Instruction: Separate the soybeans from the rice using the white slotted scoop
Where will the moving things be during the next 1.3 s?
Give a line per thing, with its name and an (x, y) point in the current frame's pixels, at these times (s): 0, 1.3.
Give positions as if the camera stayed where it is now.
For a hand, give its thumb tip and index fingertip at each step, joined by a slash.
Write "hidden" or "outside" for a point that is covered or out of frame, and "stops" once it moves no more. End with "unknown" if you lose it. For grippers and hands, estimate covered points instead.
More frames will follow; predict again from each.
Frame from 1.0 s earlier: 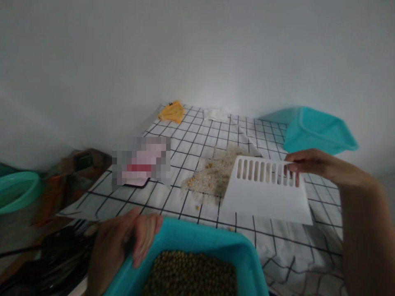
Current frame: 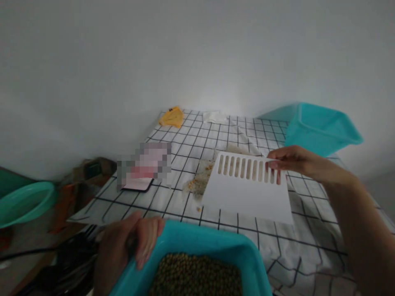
white slotted scoop: (248, 186) (238, 188)
right hand: (267, 167)/(271, 176) (257, 170)/(262, 181)

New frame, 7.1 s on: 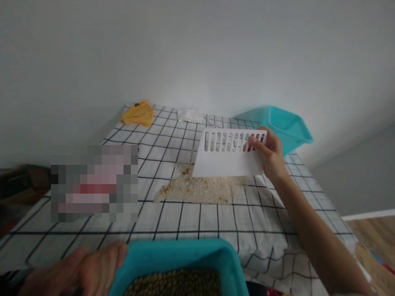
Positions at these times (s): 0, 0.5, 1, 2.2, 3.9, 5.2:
white slotted scoop: (231, 153) (240, 147) (277, 185) (256, 194) (206, 177) (207, 196)
right hand: (249, 138)/(254, 143) (262, 132)/(267, 139) (300, 171)/(302, 177) (279, 181)/(280, 186) (220, 161)/(228, 165) (227, 183)/(233, 188)

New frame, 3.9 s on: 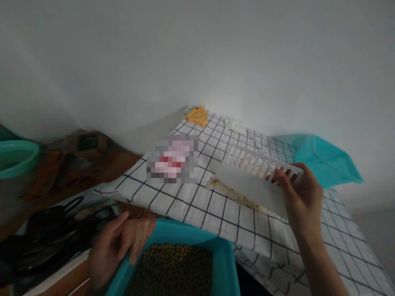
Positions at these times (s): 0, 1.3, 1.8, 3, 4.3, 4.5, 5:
white slotted scoop: (256, 179) (252, 195) (255, 203) (254, 201) (234, 202) (236, 206) (275, 204)
teal plastic tub of soybeans: (177, 265) (181, 268) (186, 273) (187, 276) (174, 271) (174, 271) (181, 275)
left hand: (132, 215)/(123, 258) (137, 206)/(126, 254) (143, 208)/(133, 255) (142, 209)/(130, 259) (129, 206)/(118, 253) (128, 204)/(117, 250) (135, 209)/(121, 259)
right hand: (275, 169)/(279, 175) (276, 190)/(279, 196) (278, 200)/(281, 205) (279, 198)/(280, 204) (256, 197)/(259, 203) (258, 200)/(262, 207) (297, 202)/(299, 208)

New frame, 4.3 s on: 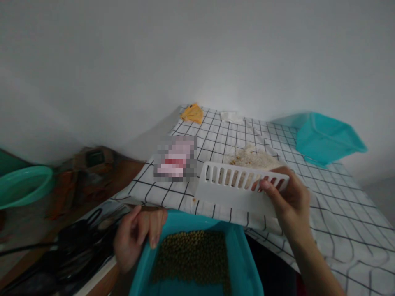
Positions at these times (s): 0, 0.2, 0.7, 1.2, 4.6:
white slotted scoop: (239, 188) (242, 192) (279, 184) (269, 184) (266, 193)
teal plastic tub of soybeans: (194, 257) (194, 256) (201, 259) (204, 254) (207, 245)
left hand: (143, 206)/(142, 247) (142, 205)/(140, 245) (149, 209)/(145, 253) (153, 210)/(150, 247) (160, 218)/(152, 254)
right hand: (259, 180)/(263, 185) (262, 182)/(266, 188) (300, 179)/(303, 184) (291, 179)/(293, 185) (285, 189)/(287, 192)

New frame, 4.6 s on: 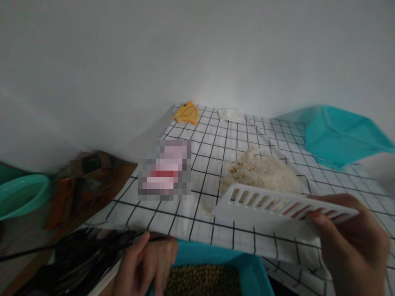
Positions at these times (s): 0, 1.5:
white slotted scoop: (278, 213) (280, 228)
teal plastic tub of soybeans: (207, 275) (213, 289)
left hand: (147, 246)/(139, 292) (159, 233)/outside
right hand: (304, 209)/(306, 212) (302, 223)/(304, 227)

